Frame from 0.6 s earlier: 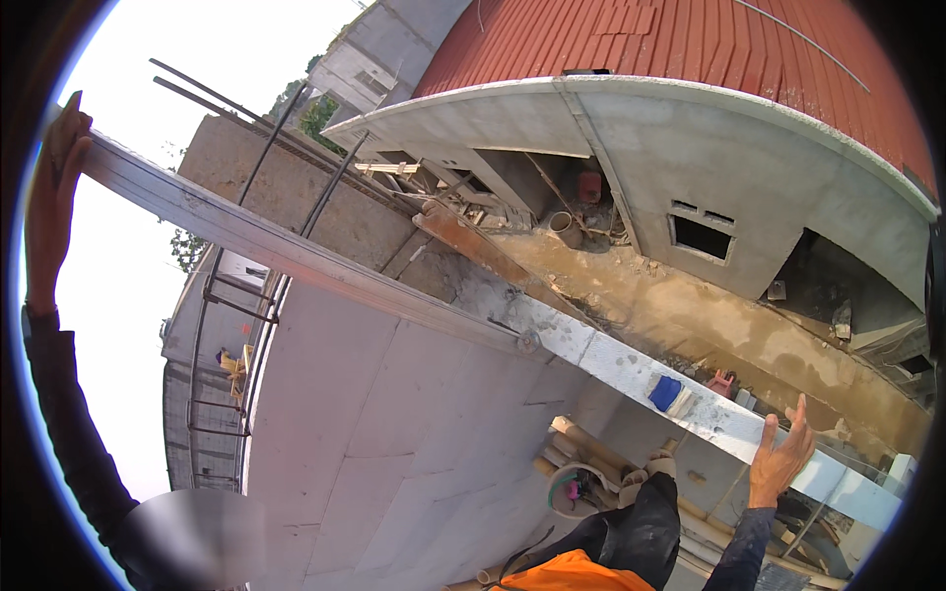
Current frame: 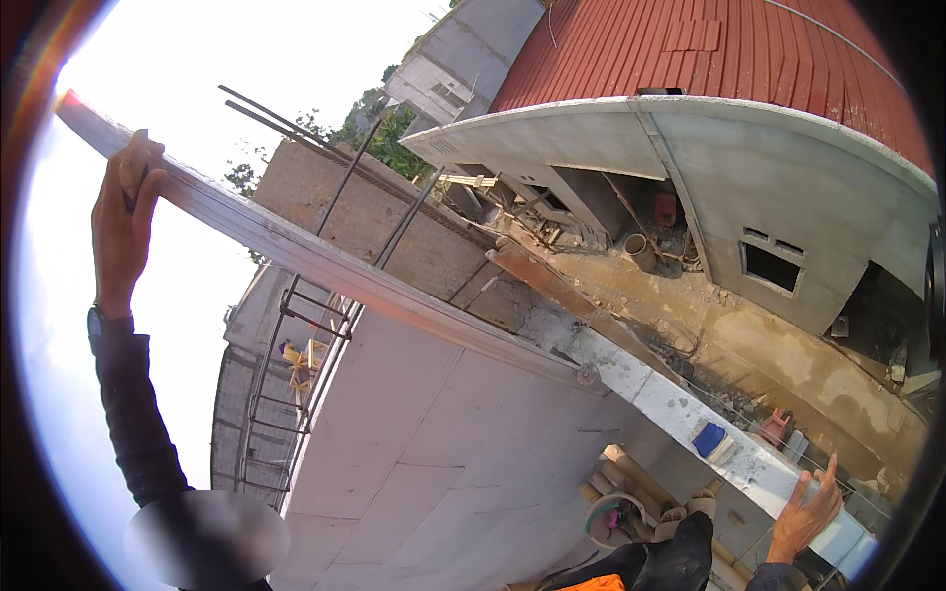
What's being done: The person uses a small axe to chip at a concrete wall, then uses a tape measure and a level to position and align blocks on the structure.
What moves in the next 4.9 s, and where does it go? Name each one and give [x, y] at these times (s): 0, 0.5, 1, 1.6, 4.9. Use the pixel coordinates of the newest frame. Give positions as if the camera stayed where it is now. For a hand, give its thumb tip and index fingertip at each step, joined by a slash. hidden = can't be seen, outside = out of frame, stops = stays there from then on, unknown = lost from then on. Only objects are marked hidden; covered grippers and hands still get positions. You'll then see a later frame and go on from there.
right hand: [809, 476]/[836, 457] [812, 475]/[833, 459] [809, 475]/[830, 460] [810, 475]/[832, 459] outside/[747, 577]

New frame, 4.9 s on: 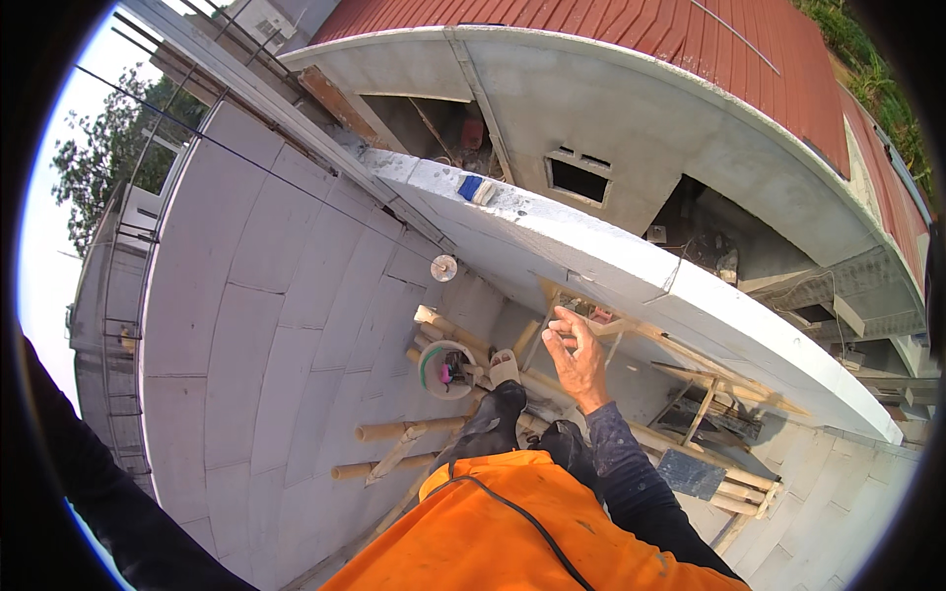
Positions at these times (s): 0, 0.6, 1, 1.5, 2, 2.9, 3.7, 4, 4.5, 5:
plumb line with wooden block and blue string: hidden hidden [699, 496] [760, 524] [781, 527] [835, 549] hidden hidden hidden hidden
right hand: [544, 335]/[563, 303] [609, 438]/[606, 433] [670, 474]/[668, 467] [725, 510]/[726, 505] [760, 555]/[779, 526] [821, 558]/[826, 544] unknown

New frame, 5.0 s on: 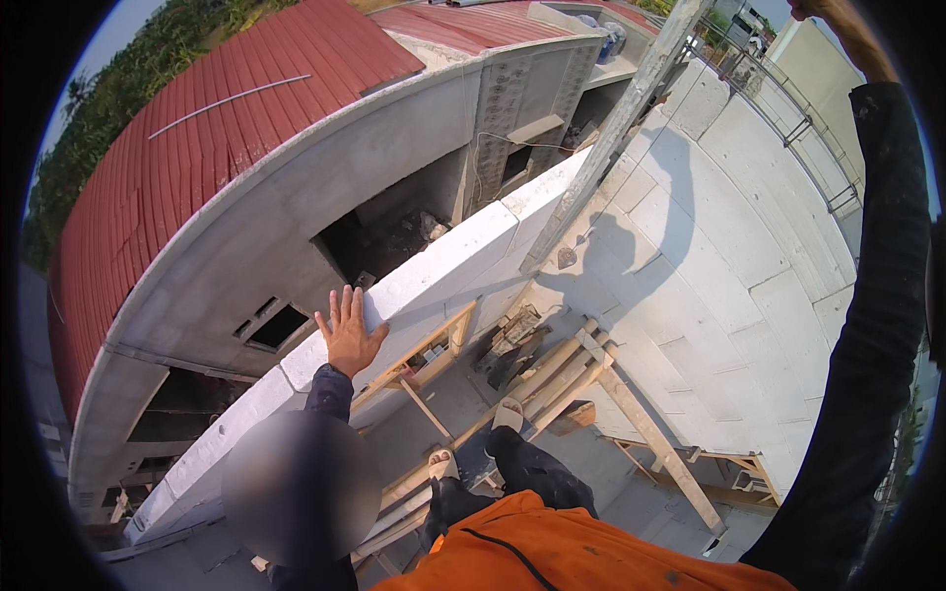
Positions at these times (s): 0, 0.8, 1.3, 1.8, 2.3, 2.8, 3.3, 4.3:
left hand: [391, 329]/[358, 289] [419, 304]/[383, 269] stops

